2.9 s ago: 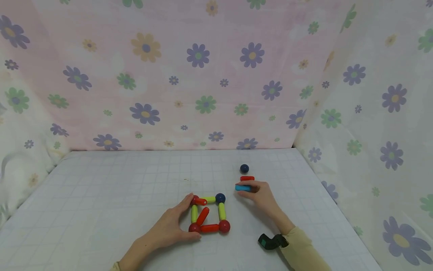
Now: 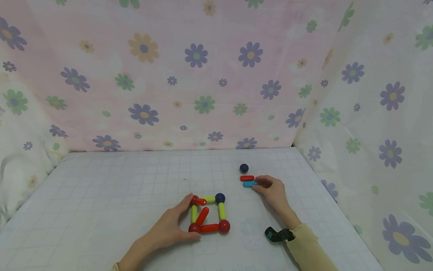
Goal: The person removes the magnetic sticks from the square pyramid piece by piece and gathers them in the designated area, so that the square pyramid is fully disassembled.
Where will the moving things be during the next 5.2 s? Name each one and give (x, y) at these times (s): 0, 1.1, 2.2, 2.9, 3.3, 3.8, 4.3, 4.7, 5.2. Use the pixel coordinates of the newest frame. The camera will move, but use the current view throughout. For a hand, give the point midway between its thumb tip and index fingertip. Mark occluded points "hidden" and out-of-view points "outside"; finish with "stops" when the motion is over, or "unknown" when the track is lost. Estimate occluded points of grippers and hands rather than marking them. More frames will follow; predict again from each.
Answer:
right hand: (259, 183) (260, 182) (253, 178) (217, 186) (213, 192) (210, 198) stops

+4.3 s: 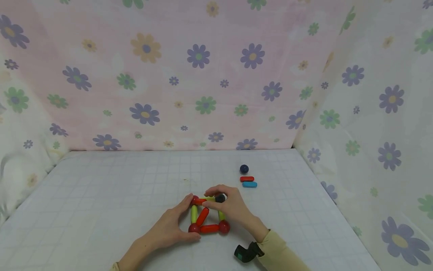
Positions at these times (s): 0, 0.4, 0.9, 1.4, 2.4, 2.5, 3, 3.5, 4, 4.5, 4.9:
red magnetic stick: (201, 202) (203, 199) (203, 199) (204, 198) (206, 196) (207, 196) (209, 194) (227, 191) (242, 191) (249, 187) (250, 188)
right hand: (209, 199) (212, 196) (210, 199) (210, 199) (212, 197) (212, 197) (214, 195) (232, 192) (249, 191) (256, 188) (258, 188)

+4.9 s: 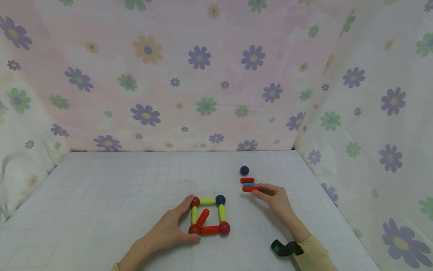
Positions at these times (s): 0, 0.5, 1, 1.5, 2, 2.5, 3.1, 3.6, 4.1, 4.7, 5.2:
right hand: (258, 190) (260, 190) (260, 192) (261, 192) (261, 193) (261, 192) (262, 191) (262, 191) (263, 191) (247, 189) (223, 195)

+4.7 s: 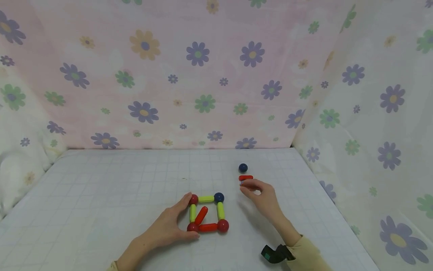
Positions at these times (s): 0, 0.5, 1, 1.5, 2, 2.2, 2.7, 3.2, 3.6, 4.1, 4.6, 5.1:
right hand: (246, 187) (221, 193) (211, 207) (207, 212) (206, 213) (207, 213) (207, 214) (207, 214) (208, 216) stops

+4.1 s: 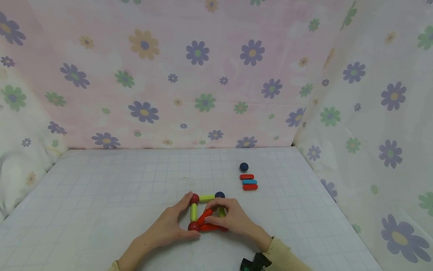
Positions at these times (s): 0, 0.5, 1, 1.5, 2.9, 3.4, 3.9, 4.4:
red magnetic stick: (205, 217) (205, 218) (206, 218) (213, 215) (249, 194) (251, 191) stops
right hand: (209, 216) (209, 216) (210, 218) (217, 215) (254, 194) (259, 191) stops

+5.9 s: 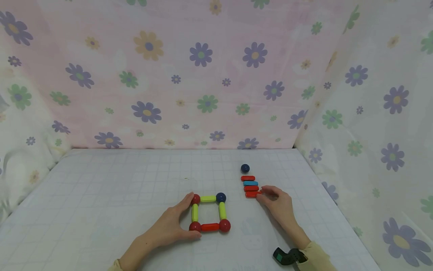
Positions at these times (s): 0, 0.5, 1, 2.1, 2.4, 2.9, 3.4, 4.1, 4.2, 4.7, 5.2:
right hand: (263, 192) (248, 188) (226, 186) (221, 197) (221, 197) (223, 196) (225, 196) (226, 198) (226, 198) (226, 196) (226, 192)

